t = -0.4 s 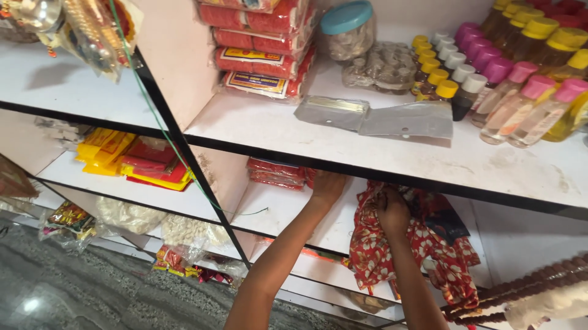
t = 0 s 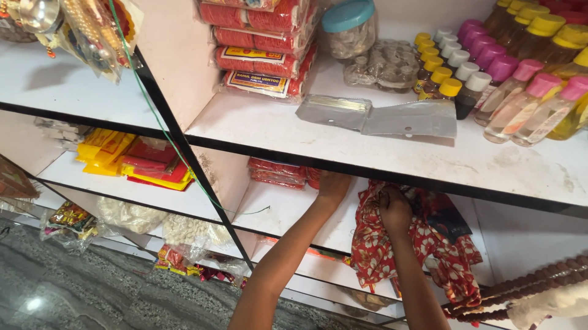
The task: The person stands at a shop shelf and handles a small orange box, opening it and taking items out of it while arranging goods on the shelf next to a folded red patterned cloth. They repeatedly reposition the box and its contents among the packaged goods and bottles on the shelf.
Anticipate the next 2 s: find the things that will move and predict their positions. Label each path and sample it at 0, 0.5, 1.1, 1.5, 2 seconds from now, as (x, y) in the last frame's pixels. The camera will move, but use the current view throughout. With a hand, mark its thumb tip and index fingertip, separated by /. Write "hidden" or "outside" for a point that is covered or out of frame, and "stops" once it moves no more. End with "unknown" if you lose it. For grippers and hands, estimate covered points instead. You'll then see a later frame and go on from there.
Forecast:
small orange box: hidden hidden (352, 189) (340, 206) (340, 209)
left hand: (346, 173)/(347, 163) (350, 165)/(349, 152) (344, 186)/(333, 175) (326, 200)/(322, 187) (339, 220)/(327, 198)
right hand: (384, 194)/(383, 188) (384, 197)/(383, 191) (386, 195)/(386, 188) (363, 205)/(363, 191) (378, 201)/(376, 184)

